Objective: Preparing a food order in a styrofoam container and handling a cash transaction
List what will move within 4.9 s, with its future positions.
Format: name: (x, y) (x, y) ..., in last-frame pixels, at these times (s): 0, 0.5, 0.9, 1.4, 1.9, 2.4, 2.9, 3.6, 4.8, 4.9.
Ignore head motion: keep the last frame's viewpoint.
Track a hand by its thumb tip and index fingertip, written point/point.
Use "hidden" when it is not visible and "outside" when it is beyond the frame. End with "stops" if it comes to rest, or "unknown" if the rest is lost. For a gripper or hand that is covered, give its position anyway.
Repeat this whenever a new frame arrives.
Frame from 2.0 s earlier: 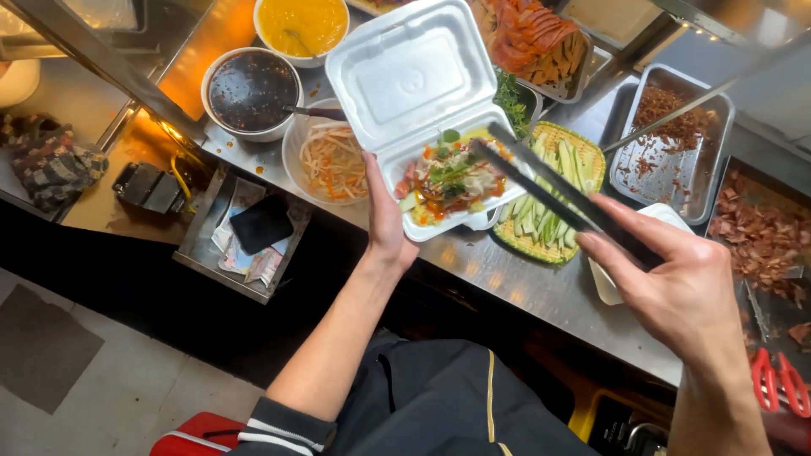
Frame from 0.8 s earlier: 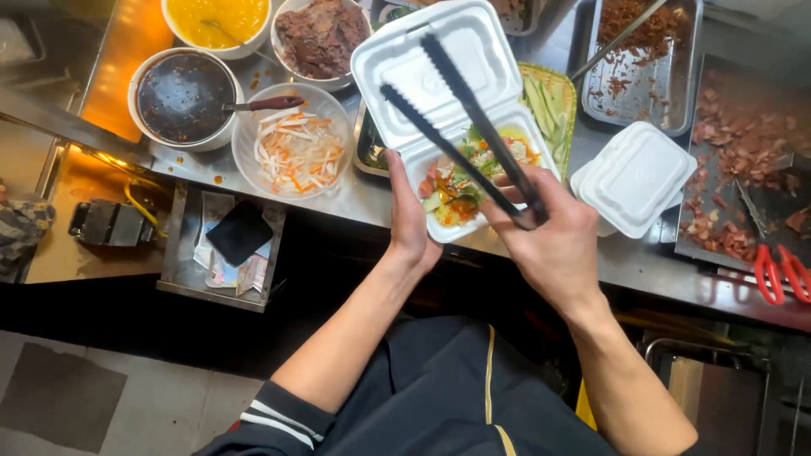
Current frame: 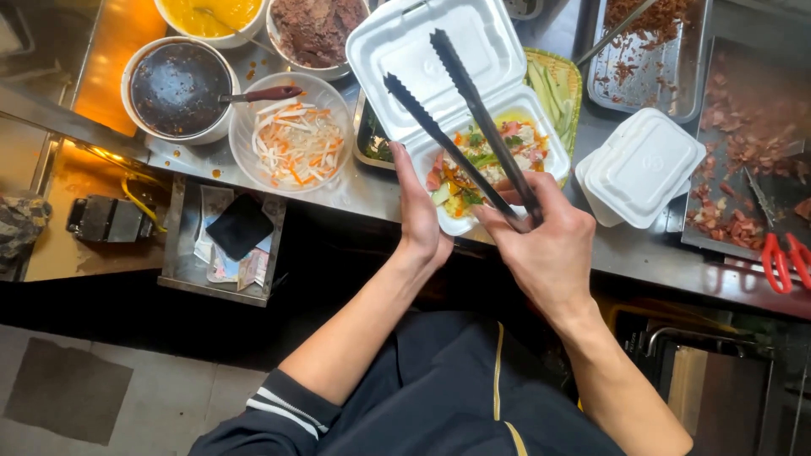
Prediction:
styrofoam container with meat and herb toppings: (456, 114) (461, 117) (464, 118) (463, 115) (382, 108) (275, 109) (313, 92) (356, 98) (614, 243) (657, 252)
metal tongs: (469, 137) (473, 132) (463, 137) (438, 154) (629, 261) (491, 171) (518, 150) (476, 187) (452, 135) (452, 135)
left hand: (386, 141)/(445, 124) (397, 140)/(448, 122) (401, 147)/(440, 127) (411, 148)/(454, 122) (322, 149)/(364, 108) (221, 165)/(263, 118) (255, 138)/(310, 102) (292, 130)/(347, 95) (548, 142)/(590, 191) (590, 141)/(625, 192)
right hand: (480, 210)/(502, 188) (486, 208)/(504, 187) (491, 210)/(501, 190) (484, 218)/(491, 193) (611, 317)/(628, 305) (506, 203)/(512, 165) (534, 186)/(534, 149) (513, 238)/(506, 171) (648, 198)/(602, 174) (671, 220)/(638, 190)

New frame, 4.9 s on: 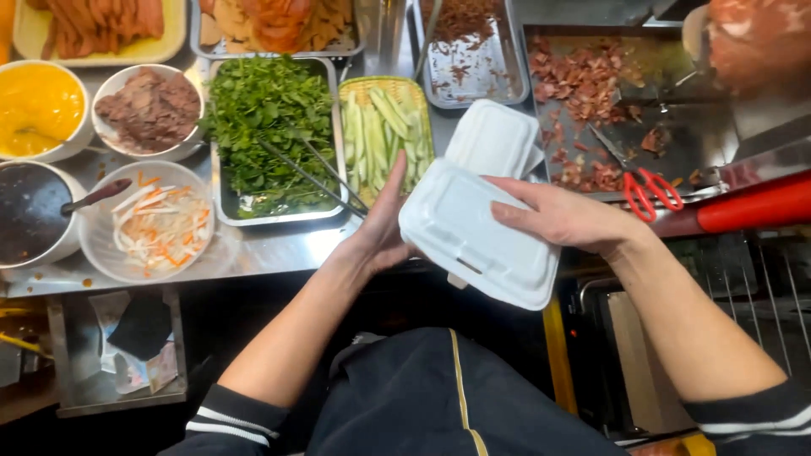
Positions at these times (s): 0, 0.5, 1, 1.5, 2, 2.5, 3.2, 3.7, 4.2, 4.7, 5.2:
styrofoam container with meat and herb toppings: (482, 234) (587, 191) (513, 146) (523, 135) (523, 135) (523, 135) (523, 135) (523, 135) (523, 135) (523, 135) (525, 121)
clear plastic bag: hidden hidden hidden hidden hidden hidden outside outside (720, 344) (560, 213) (396, 215)
left hand: (402, 154)/(465, 185) (522, 184)/(514, 163) (435, 151)/(431, 138) (635, 191)/(657, 215) outside outside outside outside (766, 367)/(748, 373) (531, 229)/(518, 221) (339, 249)/(314, 233)
right hand: (488, 202)/(470, 182) (580, 185)/(576, 147) (527, 135)/(542, 135) (803, 244)/(759, 185) outside unknown

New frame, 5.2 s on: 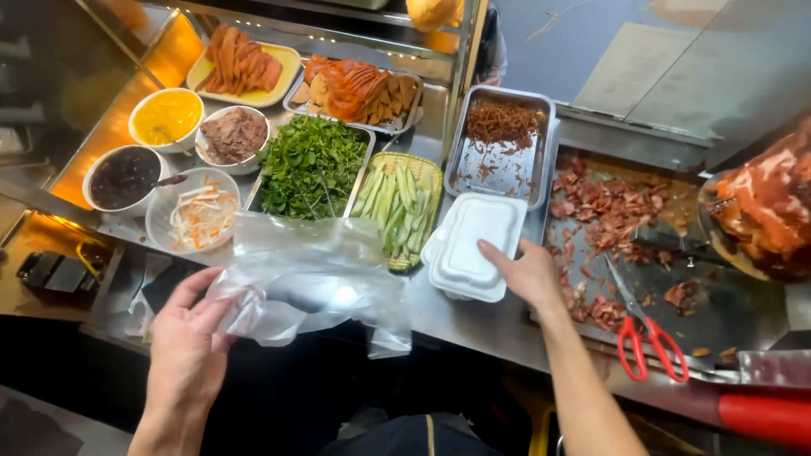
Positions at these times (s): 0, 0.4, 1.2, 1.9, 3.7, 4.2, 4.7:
styrofoam container with meat and herb toppings: (479, 241) (463, 277) (370, 207) (306, 159) hidden (558, 37) (556, 55)
clear plastic bag: (310, 281) (320, 286) (357, 207) (321, 185) hidden (571, 11) (574, 26)
left hand: (237, 291)/(230, 271) (276, 229)/(257, 226) (276, 156)/(278, 176) (276, 179)/(289, 186) (491, 85)/(493, 79) (400, 234)/(412, 239) (372, 274)/(385, 281)
right hand: (481, 246)/(497, 250) (486, 270)/(475, 253) (368, 212)/(387, 219) (429, 107)/(440, 111) unknown

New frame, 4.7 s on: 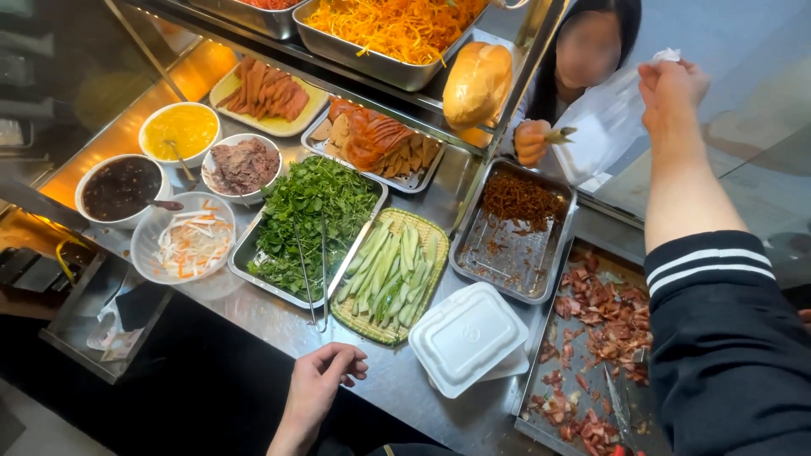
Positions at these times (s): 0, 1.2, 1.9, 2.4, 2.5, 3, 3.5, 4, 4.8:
green banknote: (559, 134) hidden (283, 339) (166, 398) (166, 379) (124, 282) (122, 270) stops
bunch of mixed banknotes: hidden hidden hidden hidden hidden hidden (97, 325) (16, 404) (18, 362)
left hand: (354, 350)/(367, 359) (537, 159)/(549, 159) (274, 340)/(264, 328) (148, 372)/(161, 393) (146, 353)/(157, 372) (30, 364)/(44, 373) (40, 354)/(30, 324) (16, 401)/(39, 387) (32, 360)/(37, 360)
right hand: (658, 63)/(671, 55) (447, 140)/(446, 132) (519, 198)/(506, 181) (382, 349)/(359, 304) (276, 372)/(262, 323) (102, 296)/(124, 275) (100, 321)/(112, 322) (143, 336)/(135, 328) (93, 304)/(101, 305)

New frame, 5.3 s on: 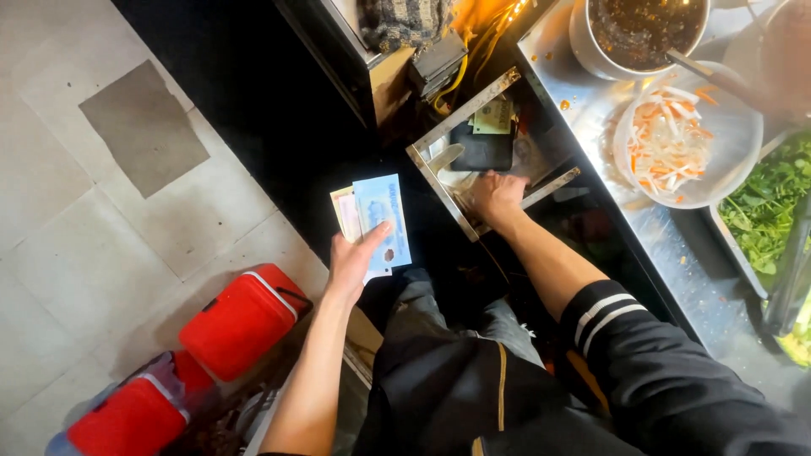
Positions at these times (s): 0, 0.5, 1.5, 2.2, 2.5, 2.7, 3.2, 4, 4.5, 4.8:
bunch of mixed banknotes: (373, 224) (379, 220) (419, 235) (412, 206) (386, 209) (370, 214) (362, 219) outside outside outside
left hand: (398, 224)/(382, 216) (396, 212)/(402, 211) (442, 255)/(414, 244) (427, 214)/(410, 207) (417, 203)/(395, 204) (399, 212)/(379, 208) (387, 212)/(371, 212) outside outside outside
right hand: (482, 183)/(492, 189) (466, 187)/(458, 188) (470, 206)/(469, 196) (429, 202)/(443, 211) (434, 179)/(433, 198) (457, 190)/(459, 179) (468, 186)/(478, 179) outside outside outside

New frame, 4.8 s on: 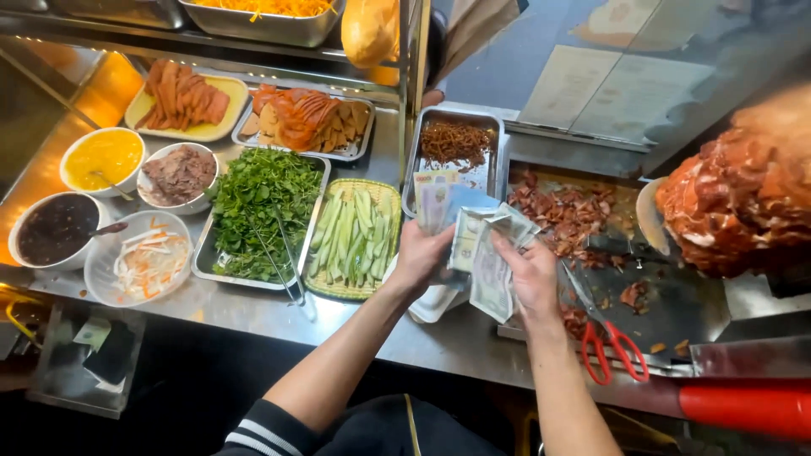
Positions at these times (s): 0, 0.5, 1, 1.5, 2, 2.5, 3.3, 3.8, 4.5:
styrofoam container with yellow sticky rice: (433, 298) (433, 298) (433, 298) (444, 267) (428, 269) (372, 246) (293, 247) (34, 299) (15, 245)
bunch of mixed banknotes: (471, 241) (446, 242) (491, 118) (472, 102) (455, 92) (441, 65) hidden hidden hidden
metal pâté spoon: hidden hidden hidden (192, 205) (192, 205) (192, 205) (192, 205) (192, 205) (169, 201)
left hand: (470, 217)/(460, 226) (444, 209)/(444, 215) (412, 212)/(416, 211) (445, 266)/(410, 261) (420, 265)/(418, 265) (320, 239)/(375, 224) (214, 263)/(268, 260) outside/(57, 324) outside/(20, 269)
right hand: (489, 232)/(493, 225) (461, 224)/(462, 222) (487, 101)/(500, 102) (471, 88)/(477, 87) (462, 76)/(462, 81) (472, 163)/(466, 153) (332, 280)/(319, 285) (192, 232)/(194, 194) (168, 207)/(171, 208)

